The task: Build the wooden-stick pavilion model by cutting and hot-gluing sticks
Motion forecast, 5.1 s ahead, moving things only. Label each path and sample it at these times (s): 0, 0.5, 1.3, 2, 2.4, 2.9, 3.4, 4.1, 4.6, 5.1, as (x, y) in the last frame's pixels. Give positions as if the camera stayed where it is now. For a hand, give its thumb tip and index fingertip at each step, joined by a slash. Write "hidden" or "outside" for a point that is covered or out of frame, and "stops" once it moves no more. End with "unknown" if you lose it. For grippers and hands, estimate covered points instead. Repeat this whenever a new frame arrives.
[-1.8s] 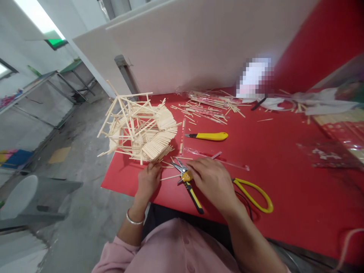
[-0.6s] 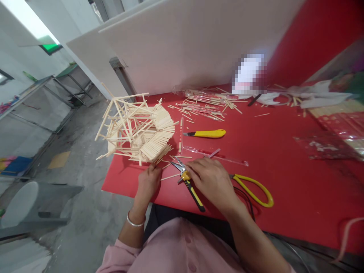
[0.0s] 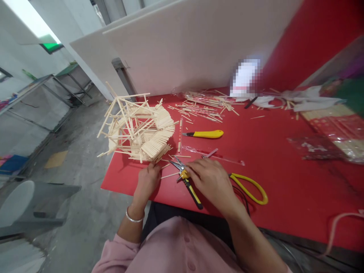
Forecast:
left hand: (159, 170)/(161, 167) (157, 171)/(160, 168) (153, 173)/(156, 171) (154, 172)/(157, 173) (153, 171)/(156, 170) (156, 173)/(156, 174) (153, 171)/(155, 171) (155, 168)/(156, 163) (163, 167)/(160, 158) (173, 161)/(164, 148)
right hand: (188, 167)/(187, 168) (192, 159)/(191, 160) (174, 157)/(175, 158) (185, 150)/(185, 151) (180, 151)/(181, 152) (171, 162)/(170, 163) (176, 150)/(175, 151) (167, 155)/(169, 151) (167, 156)/(171, 155) (184, 168)/(185, 167)

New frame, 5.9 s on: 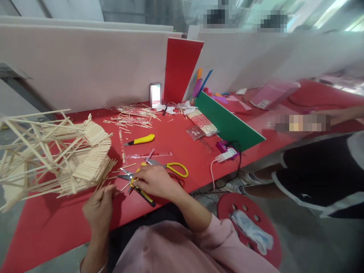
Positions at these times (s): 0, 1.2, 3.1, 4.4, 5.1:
left hand: (111, 185)/(113, 184) (110, 204)/(109, 204) (99, 210)/(99, 206) (111, 203)/(126, 179) (104, 194)/(118, 176)
right hand: (132, 183)/(134, 181) (143, 180)/(141, 178) (123, 197)/(128, 198) (104, 232)/(94, 195) outside/(68, 258)

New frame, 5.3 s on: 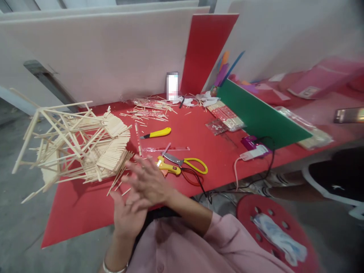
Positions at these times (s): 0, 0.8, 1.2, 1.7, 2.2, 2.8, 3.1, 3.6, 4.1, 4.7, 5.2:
right hand: (130, 210)/(121, 181) (191, 167)/(188, 164) (190, 169)/(189, 164) (195, 171)/(190, 163) (182, 168)/(181, 168) (169, 181)/(169, 172) (169, 180)/(169, 172) (173, 174)/(171, 167) (176, 171)/(173, 166) (178, 173)/(175, 170) (186, 164)/(184, 162)

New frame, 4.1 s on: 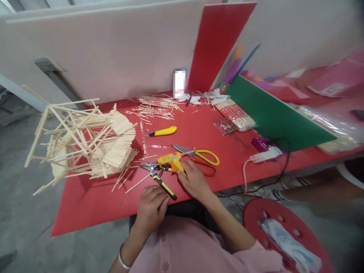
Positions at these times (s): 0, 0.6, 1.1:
right hand: (180, 170)/(177, 165) (182, 173)/(179, 169) (191, 164)/(189, 161)

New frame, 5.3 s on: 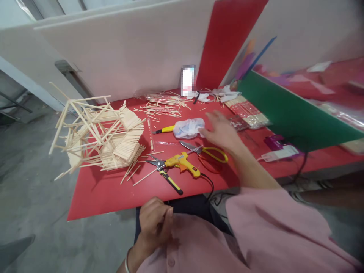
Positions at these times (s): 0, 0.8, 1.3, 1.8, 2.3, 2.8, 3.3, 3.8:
yellow hot glue gun: (182, 162) (182, 162) (182, 162) (181, 162) (180, 159) (184, 153) stops
left hand: (168, 208)/(172, 216) (164, 197)/(166, 207) (149, 180)/(150, 176) (161, 184)/(165, 185) (170, 187)/(172, 181) (167, 190)/(173, 180) stops

